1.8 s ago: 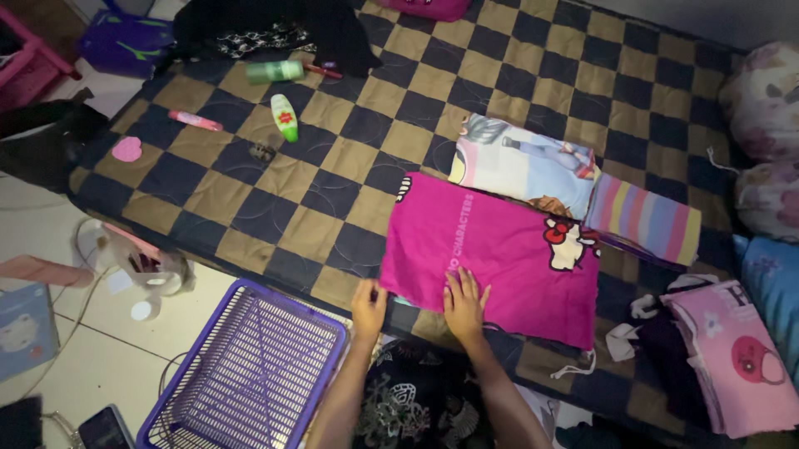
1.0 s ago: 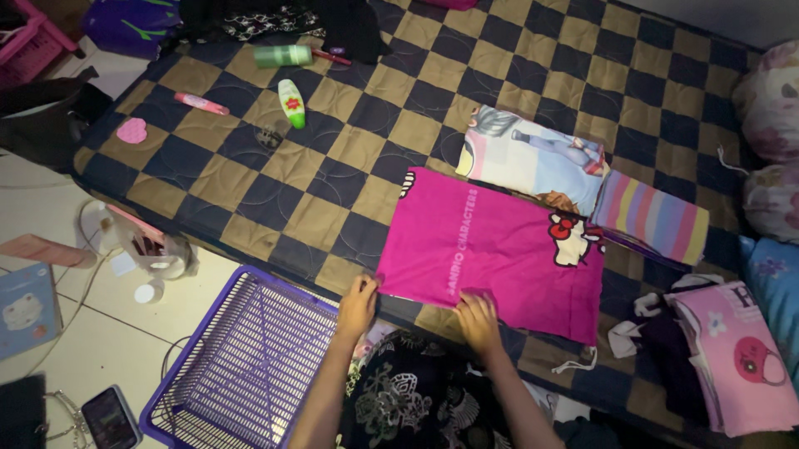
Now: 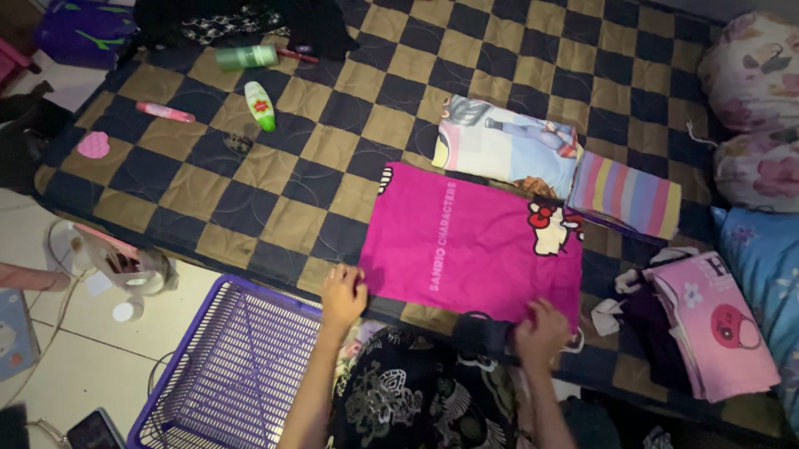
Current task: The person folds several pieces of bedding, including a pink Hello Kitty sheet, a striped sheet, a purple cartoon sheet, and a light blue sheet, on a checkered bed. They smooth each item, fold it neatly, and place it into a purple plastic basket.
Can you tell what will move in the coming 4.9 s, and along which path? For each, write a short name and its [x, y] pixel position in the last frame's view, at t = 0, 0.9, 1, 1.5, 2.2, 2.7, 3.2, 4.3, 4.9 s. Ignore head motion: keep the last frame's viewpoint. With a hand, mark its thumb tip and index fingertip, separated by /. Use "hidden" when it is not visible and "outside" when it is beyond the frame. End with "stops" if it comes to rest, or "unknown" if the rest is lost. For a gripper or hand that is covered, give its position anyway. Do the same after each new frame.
left hand: [361, 284]/[361, 275] [403, 257]/[391, 231] [396, 257]/[379, 231] [386, 269]/[382, 243] [391, 214]/[380, 191] [403, 203]/[397, 182] [401, 185]/[397, 163] [397, 180]/[391, 159] [417, 209]/[400, 185]
right hand: [528, 322]/[531, 303] [408, 263]/[421, 236] [414, 265]/[433, 237] [432, 275]/[441, 254] [432, 221]/[439, 200] [408, 211]/[411, 190] [409, 187]/[409, 168] [465, 196]/[472, 177] [428, 217]/[446, 199]

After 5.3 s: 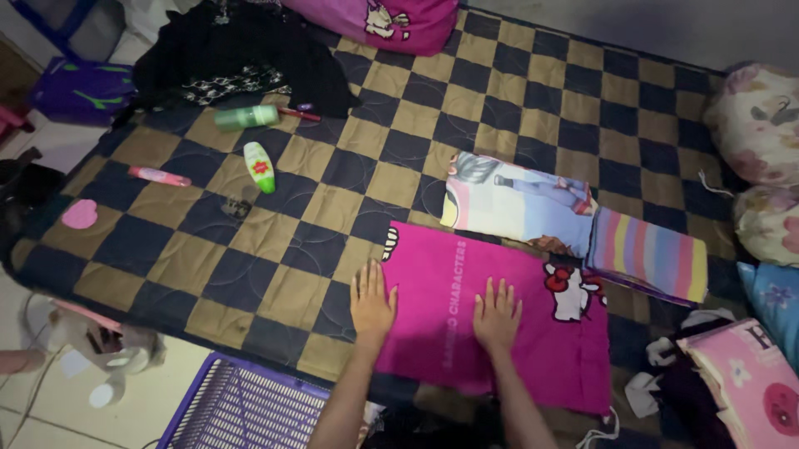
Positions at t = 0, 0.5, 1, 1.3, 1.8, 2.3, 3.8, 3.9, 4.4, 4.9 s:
left hand: [394, 288]/[375, 264] [410, 326]/[390, 297] [389, 338]/[368, 310] [444, 345]/[430, 316] [461, 356]/[445, 319] [489, 367]/[469, 331] [524, 313]/[522, 293] [523, 304]/[528, 278] [523, 291]/[511, 258] [510, 311]/[489, 277]
right hand: [477, 298]/[492, 278] [417, 333]/[431, 306] [490, 358]/[509, 328] [483, 349]/[505, 325] [529, 367]/[543, 338] [514, 379]/[529, 353] [526, 293]/[532, 271] [527, 289]/[535, 267] [552, 293]/[569, 270] [572, 326]/[593, 307]

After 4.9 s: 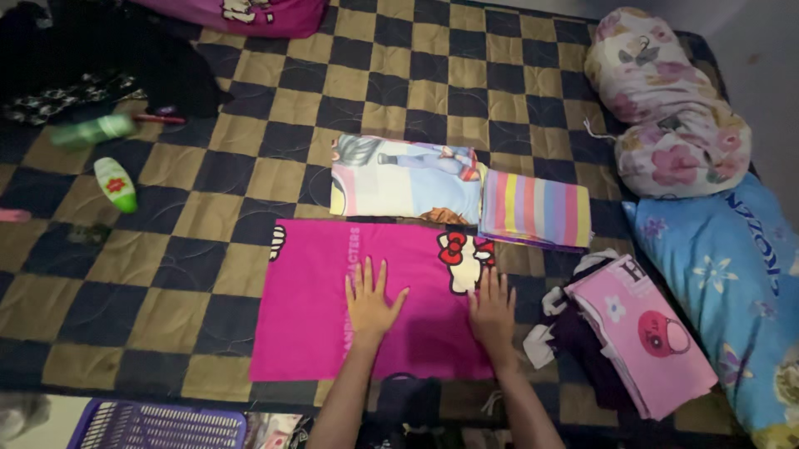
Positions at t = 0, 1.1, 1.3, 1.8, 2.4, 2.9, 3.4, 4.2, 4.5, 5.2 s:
left hand: [406, 291]/[382, 260] [403, 347]/[387, 313] [368, 344]/[348, 311] [362, 336]/[342, 309] [327, 340]/[311, 309] [388, 342]/[372, 314] [375, 351]/[358, 317] [426, 272]/[422, 245] [433, 265]/[418, 230] [421, 300]/[389, 262]
right hand: [471, 294]/[487, 272] [419, 335]/[424, 310] [446, 336]/[452, 310] [392, 336]/[411, 309] [423, 333]/[429, 305] [389, 341]/[397, 314] [438, 343]/[443, 316] [427, 268]/[427, 243] [438, 260]/[445, 230] [453, 297]/[480, 262]

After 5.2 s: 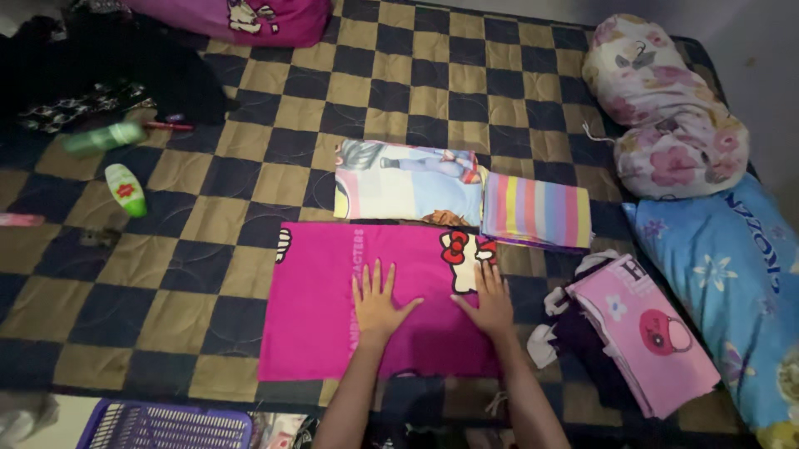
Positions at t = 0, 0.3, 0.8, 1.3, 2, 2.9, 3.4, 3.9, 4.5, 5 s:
pink Hello Kitty sheet: [385, 299] [385, 299] [385, 299] [385, 299] [397, 291] [435, 292] [441, 297] stops
left hand: [421, 301]/[389, 263] [414, 328]/[381, 285] [378, 350]/[353, 313] [293, 302]/[276, 276] [300, 245]/[291, 238] [414, 212]/[413, 216] [475, 229]/[474, 229] [467, 269]/[464, 249] [438, 300]/[426, 267] [430, 277]/[427, 256]
right hand: [453, 298]/[480, 263] [466, 329]/[494, 294] [472, 349]/[488, 319] [312, 367]/[321, 335] [292, 362]/[283, 329] [447, 349]/[458, 343] [495, 369]/[502, 359] [498, 352]/[508, 347] [495, 291]/[499, 291] [430, 276]/[433, 256]

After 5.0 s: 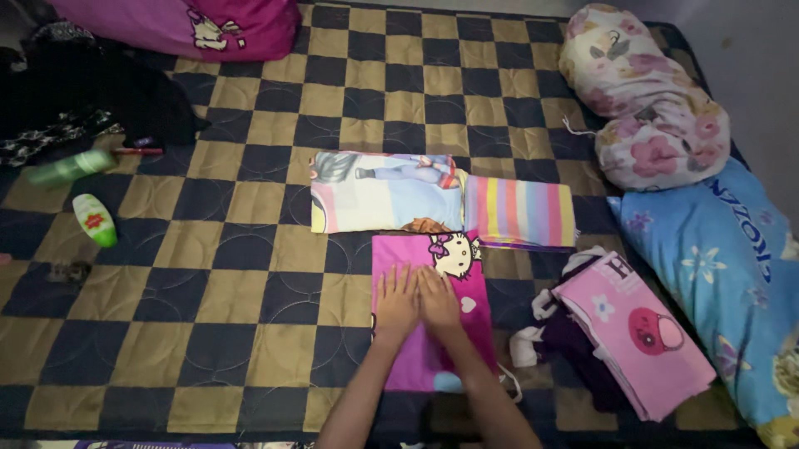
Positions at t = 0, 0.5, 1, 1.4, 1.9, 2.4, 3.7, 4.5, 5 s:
pink Hello Kitty sheet: [433, 311] [433, 311] [433, 311] [433, 311] [433, 311] [433, 311] [434, 307] [417, 322] [369, 319]
left hand: [418, 292]/[414, 270] [417, 268]/[409, 241] [420, 302]/[387, 270] [419, 347]/[383, 312] [410, 388]/[382, 353] [411, 324]/[407, 298] [367, 331]/[388, 302] [364, 355]/[372, 342] [303, 268]/[313, 253]
right hand: [418, 291]/[420, 269] [422, 267]/[424, 244] [429, 302]/[457, 265] [440, 347]/[470, 310] [456, 372]/[481, 345] [417, 321]/[418, 295] [487, 316]/[477, 291] [461, 389]/[453, 362] [433, 275]/[432, 260]

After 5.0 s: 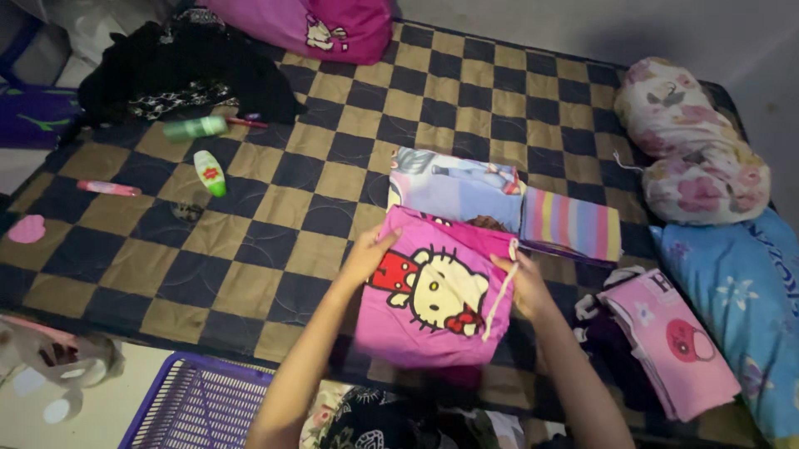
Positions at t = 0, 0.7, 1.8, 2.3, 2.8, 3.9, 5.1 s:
pink Hello Kitty sheet: [438, 288] [418, 299] [418, 309] stops
left hand: [400, 233]/[405, 224] [372, 267]/[379, 258] [400, 300]/[400, 275] [405, 301]/[408, 275] [406, 287]/[392, 263] [415, 293]/[415, 270] [395, 321]/[365, 295]
right hand: [496, 261]/[495, 249] [477, 285]/[477, 275] [419, 303]/[424, 287] [413, 306]/[430, 277] [420, 296]/[441, 270] [417, 295]/[418, 276] [425, 330]/[457, 305]

